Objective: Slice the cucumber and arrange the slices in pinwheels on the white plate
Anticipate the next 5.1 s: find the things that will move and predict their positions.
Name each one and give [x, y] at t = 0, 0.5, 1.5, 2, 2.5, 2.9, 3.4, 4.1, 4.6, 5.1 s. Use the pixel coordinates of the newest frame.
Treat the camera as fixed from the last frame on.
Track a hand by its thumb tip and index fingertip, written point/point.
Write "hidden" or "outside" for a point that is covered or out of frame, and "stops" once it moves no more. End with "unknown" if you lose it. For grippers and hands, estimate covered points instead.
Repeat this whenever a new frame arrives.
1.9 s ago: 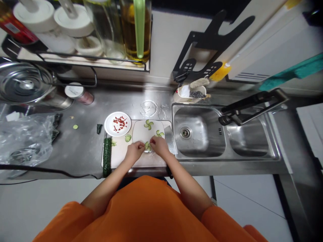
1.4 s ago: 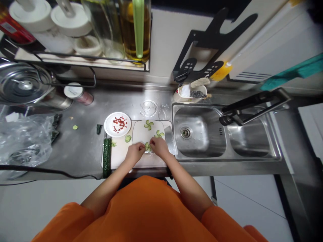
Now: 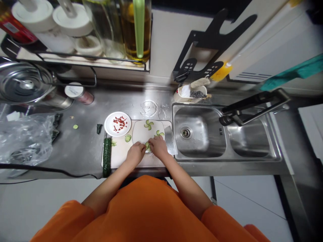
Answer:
half-moon cucumber slice: hidden hidden [127, 137] [128, 138] [139, 139] [139, 139] [139, 138] [136, 136] stops
left hand: [144, 148]/[146, 149] [144, 148]/[146, 149] [126, 140]/[125, 138] [127, 140]/[126, 140] [139, 140]/[136, 139] [137, 135]/[139, 139] [137, 137]/[136, 134] [133, 137]/[135, 134] [133, 136]/[134, 134] [131, 138]/[133, 135]
right hand: [151, 143]/[149, 143] [152, 143]/[149, 143] [155, 144]/[152, 144] [154, 144]/[151, 144] [142, 138]/[141, 137] [143, 139]/[142, 140] [144, 138]/[143, 138] [143, 132]/[141, 134] [142, 132]/[141, 134] [145, 135]/[143, 135]

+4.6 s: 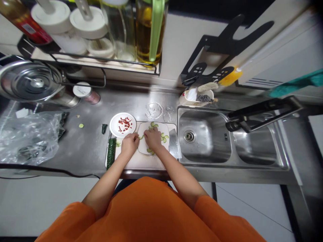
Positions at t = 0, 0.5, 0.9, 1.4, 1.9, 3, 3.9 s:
half-moon cucumber slice: hidden hidden hidden hidden [133, 139] [133, 140] [143, 143]
left hand: [137, 138]/[139, 136] [136, 140]/[138, 137] [142, 146]/[143, 139] [141, 145]/[142, 138] [131, 141]/[132, 137] [133, 141]/[132, 139] [142, 142]/[142, 140]
right hand: [146, 134]/[145, 136] [150, 138]/[147, 137] [149, 143]/[145, 138] [149, 143]/[145, 138] [152, 144]/[147, 137] [150, 145]/[145, 142] [146, 143]/[145, 143]

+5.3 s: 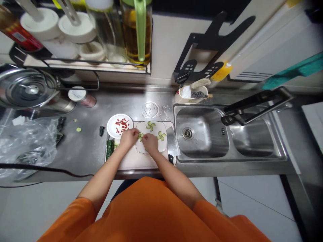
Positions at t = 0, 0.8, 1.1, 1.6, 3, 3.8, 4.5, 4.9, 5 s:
small red chili piece: hidden hidden hidden hidden [120, 126] [139, 137] stops
left hand: [137, 134]/[139, 133] [137, 134]/[138, 133] [137, 134]/[139, 133] [137, 134]/[139, 133] [118, 126]/[118, 126] [139, 137]/[139, 138] stops
right hand: [145, 138]/[143, 139] [144, 137]/[144, 139] [144, 137]/[143, 139] [144, 137]/[143, 139] [153, 146]/[151, 147] [153, 144]/[150, 145] [145, 138]/[141, 136] stops

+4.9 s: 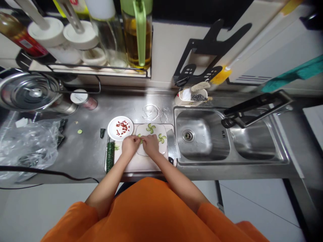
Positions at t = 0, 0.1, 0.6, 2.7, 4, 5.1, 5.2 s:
small red chili piece: hidden hidden hidden [122, 125] [124, 131] [150, 128] [151, 128]
left hand: [139, 139]/[139, 140] [139, 139]/[139, 140] [139, 139]/[139, 141] [122, 128]/[122, 125] [124, 133]/[125, 131] [150, 127]/[150, 128] [150, 127]/[150, 128]
right hand: [144, 140]/[141, 138] [144, 140]/[141, 138] [144, 140]/[141, 138] [149, 141]/[146, 139] [148, 141]/[146, 139] [156, 129]/[153, 128] [156, 129]/[153, 129]

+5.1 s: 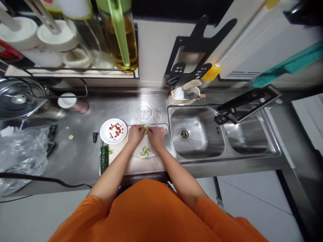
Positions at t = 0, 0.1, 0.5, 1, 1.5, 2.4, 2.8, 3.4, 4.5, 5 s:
small red chili piece: hidden hidden hidden hidden hidden hidden [111, 129] [128, 134] [157, 140] [157, 138]
left hand: [144, 128]/[144, 129] [144, 128]/[145, 129] [144, 128]/[145, 130] [143, 128]/[143, 129] [142, 128]/[143, 129] [108, 133]/[108, 131] [109, 131]/[109, 129] [126, 133]/[126, 133] [156, 141]/[156, 141] [155, 140]/[155, 140]
right hand: [150, 130]/[147, 129] [150, 130]/[147, 129] [149, 130]/[146, 130] [148, 131]/[146, 130] [149, 131]/[147, 130] [149, 139]/[146, 137] [150, 140]/[147, 138] [158, 140]/[156, 138] [161, 141]/[159, 139] [159, 140]/[158, 140]

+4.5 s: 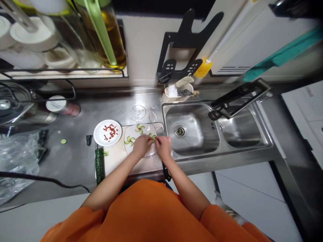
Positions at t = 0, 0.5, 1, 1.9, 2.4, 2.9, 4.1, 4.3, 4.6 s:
left hand: [151, 140]/[151, 140] [150, 139]/[151, 139] [150, 138]/[151, 138] [151, 138]/[151, 138] [151, 137]/[151, 138] [151, 138]/[152, 138] [130, 139]/[130, 136] [114, 140]/[114, 137] [109, 135]/[110, 133]

